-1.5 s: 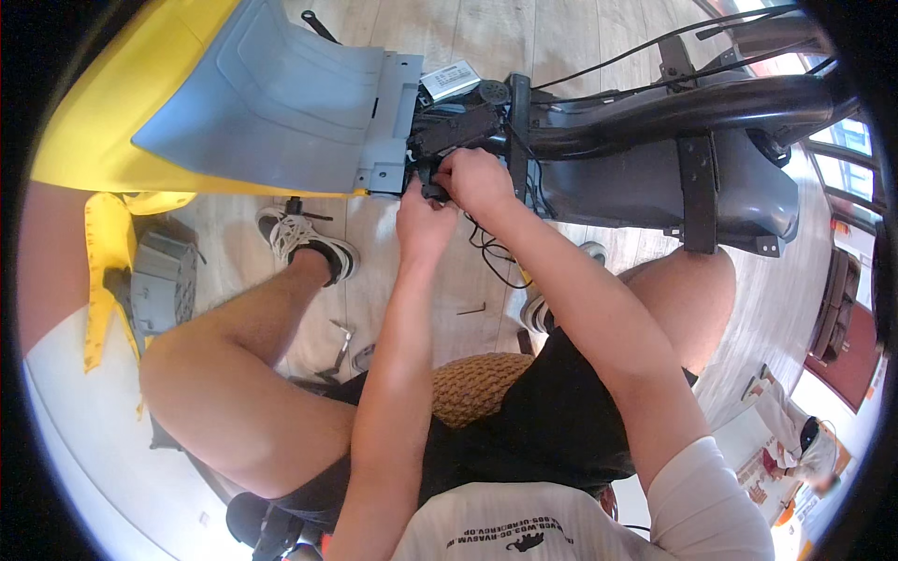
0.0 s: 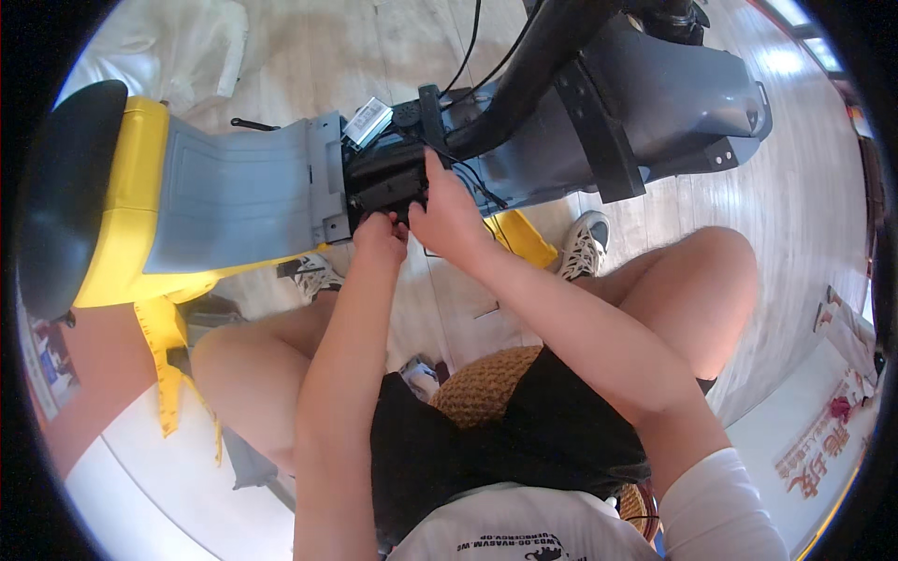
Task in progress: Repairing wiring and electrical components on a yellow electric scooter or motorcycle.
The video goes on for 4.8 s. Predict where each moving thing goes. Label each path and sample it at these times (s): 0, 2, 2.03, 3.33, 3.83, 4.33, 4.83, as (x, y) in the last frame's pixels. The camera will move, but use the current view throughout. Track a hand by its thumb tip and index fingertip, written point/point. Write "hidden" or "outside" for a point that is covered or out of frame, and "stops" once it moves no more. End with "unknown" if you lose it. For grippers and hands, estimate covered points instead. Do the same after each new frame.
left hand: (385, 212)/(379, 206) (399, 205)/(396, 207) (400, 206)/(397, 208) (388, 215)/(389, 211) (382, 220)/(373, 212) (383, 217)/(356, 183) (381, 196)/(380, 157)
right hand: (421, 206)/(425, 167) (402, 220)/(398, 210) (404, 218)/(401, 209) (393, 212)/(387, 209) (401, 215)/(395, 213) (405, 208)/(402, 208) (389, 206)/(380, 197)

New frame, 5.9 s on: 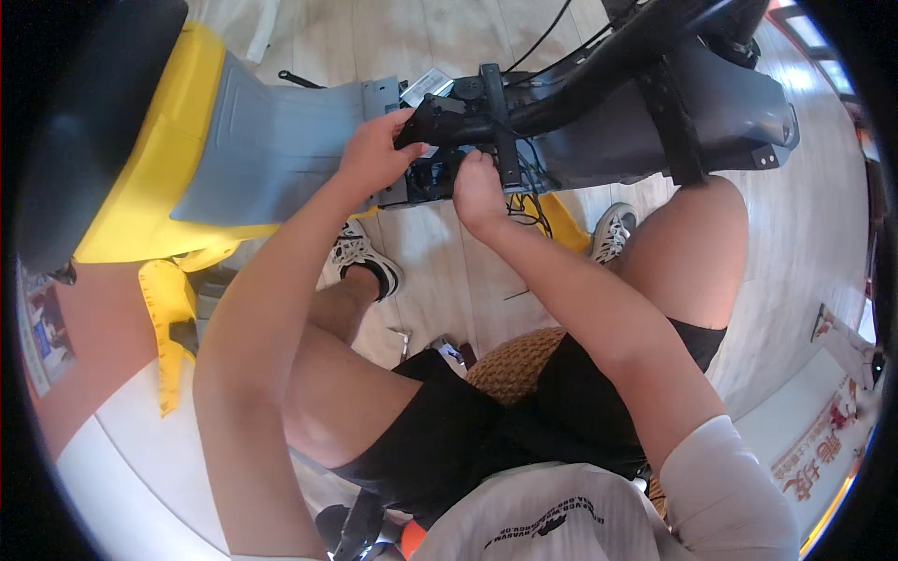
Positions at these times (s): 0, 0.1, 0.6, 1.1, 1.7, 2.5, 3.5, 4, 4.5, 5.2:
black electronic control box: (439, 123) (442, 120) (442, 126) (450, 167) (478, 213) (462, 215) stops
bundle of black wires: (526, 210) (526, 210) (514, 233) (515, 222) (554, 201) (519, 212) stops
left hand: (426, 147)/(422, 117) (427, 144)/(423, 115) (440, 147)/(434, 118) (444, 179)/(449, 149) (444, 213)/(469, 192) (460, 181)/(464, 168) (480, 185)/(481, 176) (478, 181)/(482, 172) (475, 173)/(481, 169) (474, 170)/(480, 170)
right hand: (470, 175)/(469, 166) (471, 175)/(472, 166) (491, 188)/(494, 185) (523, 194)/(522, 195) (492, 184)/(495, 185) (533, 167)/(532, 157) (503, 159)/(498, 159) stops

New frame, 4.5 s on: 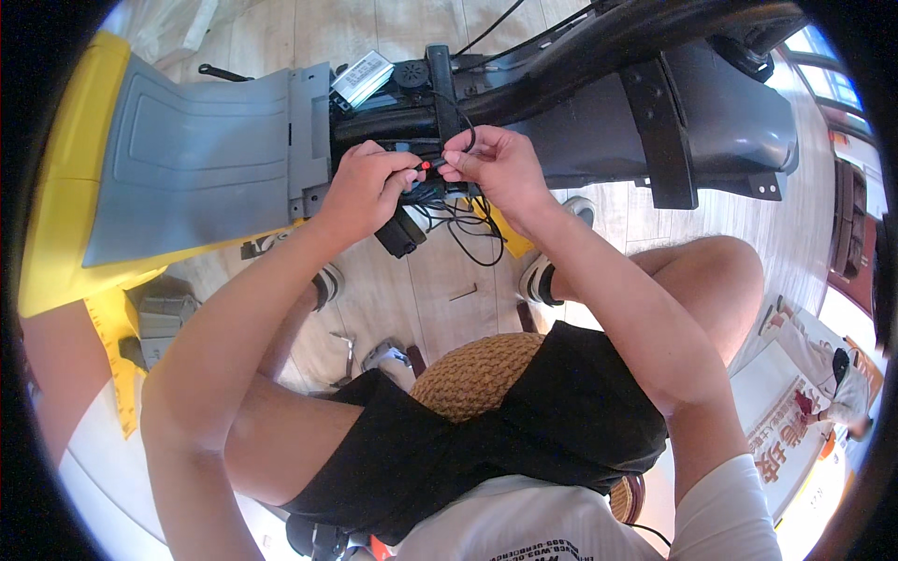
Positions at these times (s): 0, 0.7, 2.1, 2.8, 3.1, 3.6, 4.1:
black electronic control box: (398, 231) (397, 231) (399, 229) (397, 167) (404, 165) (396, 172) (399, 165)
left hand: (412, 177)/(418, 171) (411, 172)/(417, 171) (391, 250)/(413, 216) (402, 192)/(390, 149) (415, 181)/(401, 143) (366, 194)/(373, 148) (333, 168)/(351, 144)
right hand: (448, 156)/(447, 151) (445, 156)/(443, 152) (455, 149)/(450, 123) (447, 142)/(434, 130) (450, 164)/(409, 122) (437, 188)/(418, 143) (440, 182)/(417, 141)

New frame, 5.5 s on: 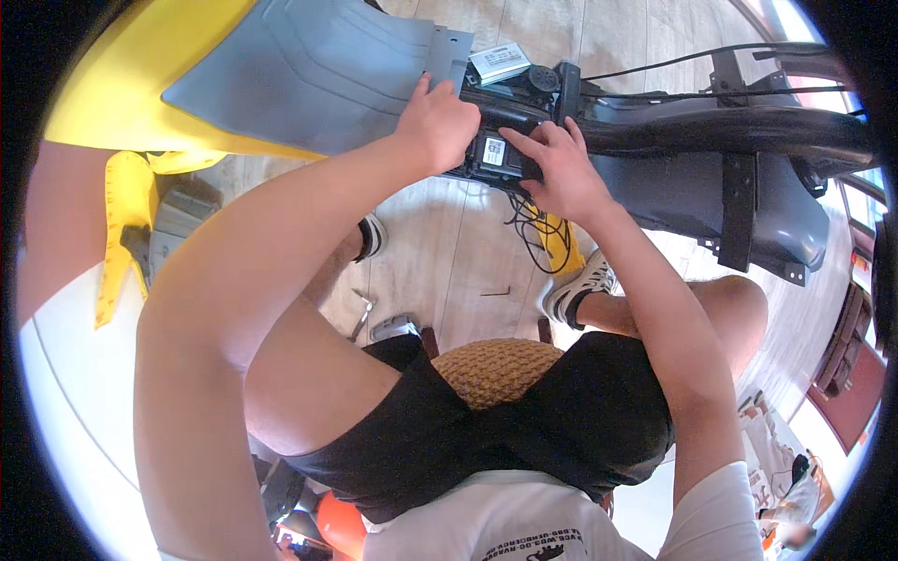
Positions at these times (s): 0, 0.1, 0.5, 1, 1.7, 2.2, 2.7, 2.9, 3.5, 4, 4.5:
black electronic control box: (507, 156) (508, 154) (522, 160) (524, 165) (518, 158) (521, 165) (518, 160) (521, 163) (532, 164) (505, 148) (505, 148)
bundle of black wires: (536, 229) (536, 229) (536, 229) (538, 218) (528, 210) (504, 241) (469, 215) (491, 225) (520, 228) (522, 241) (528, 244)
left hand: (451, 145)/(460, 139) (451, 141)/(460, 136) (498, 167)/(516, 144) (492, 185)/(534, 145) (489, 185)/(530, 143) (493, 179)/(528, 144) (497, 179)/(527, 141) (501, 180)/(531, 143) (514, 180)/(539, 142) (529, 214)/(523, 221) (516, 223)/(505, 239)
right hand: (533, 184)/(506, 131) (533, 183)/(508, 130) (575, 207)/(590, 198) (522, 234)/(554, 218) (509, 219)/(542, 209) (511, 197)/(511, 210) (507, 195)/(508, 201) (512, 194)/(509, 196) (541, 231)/(530, 234) (532, 235)/(525, 245) (562, 229)/(548, 236)

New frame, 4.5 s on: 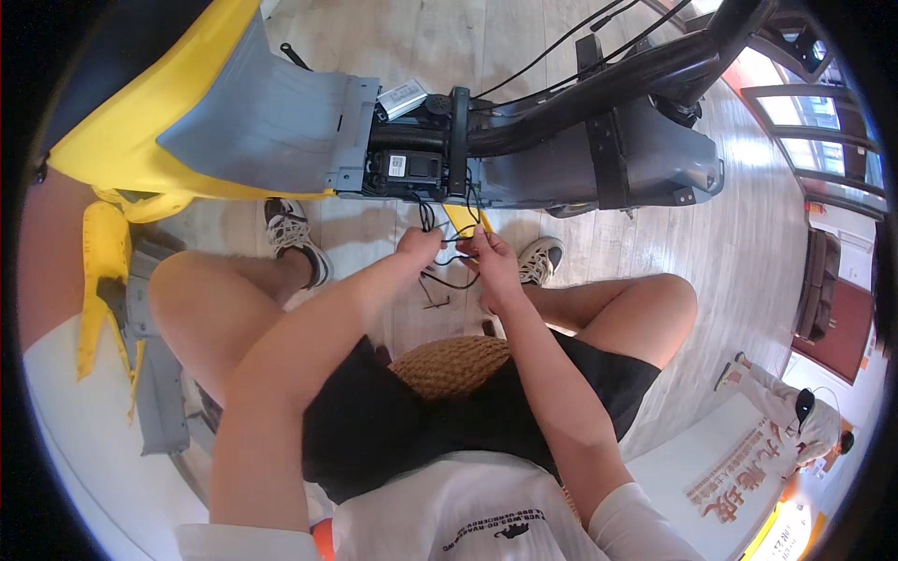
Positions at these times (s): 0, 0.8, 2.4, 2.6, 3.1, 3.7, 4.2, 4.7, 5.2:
bundle of black wires: (449, 245) (456, 246) (480, 218) (477, 224) (460, 226) (467, 231) (461, 242) (450, 244) (447, 255)
left hand: (443, 234)/(437, 251) (453, 239)/(461, 239) (478, 216)/(468, 216) (468, 227)/(459, 205) (452, 230)/(454, 213) (461, 246)/(459, 231) (442, 249)/(437, 230) (430, 226)/(441, 229) (409, 235)/(415, 239)
right hand: (479, 229)/(469, 238) (476, 238)/(473, 238) (491, 226)/(497, 219) (485, 229)/(495, 226) (461, 228)/(476, 224) (463, 237)/(475, 225) (476, 260)/(479, 247) (445, 326)/(431, 289) (469, 298)/(482, 252)

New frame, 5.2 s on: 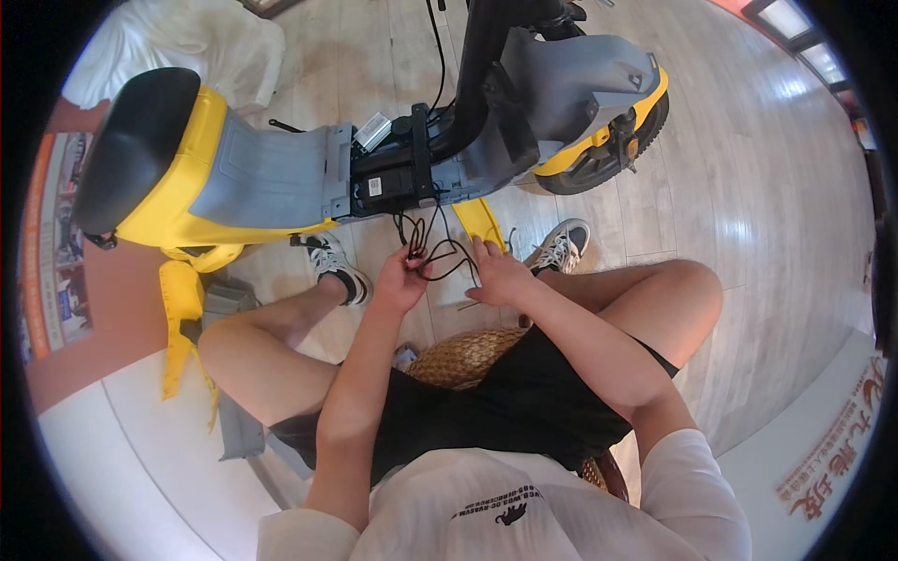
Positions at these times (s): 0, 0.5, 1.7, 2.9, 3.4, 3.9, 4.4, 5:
black electronic control box: (389, 184) (389, 184) (389, 184) (397, 186) (394, 211) (391, 234) (393, 233) (392, 177)
bundle of black wires: (435, 252) (434, 256) (429, 257) (444, 245) (452, 232) (452, 230) (445, 217) (463, 221)
left hand: (408, 242)/(414, 245) (427, 253)/(429, 243) (415, 252)/(426, 251) (398, 207)/(397, 175) (383, 223)/(398, 196) (382, 242)/(407, 229) (379, 244)/(407, 234) (387, 196)/(385, 160)
right hand: (471, 290)/(479, 244) (441, 280)/(440, 246) (485, 304)/(473, 292) (458, 204)/(452, 211) (473, 182)/(469, 191) (482, 197)/(488, 202) (497, 169)/(486, 183) (534, 191)/(524, 195)

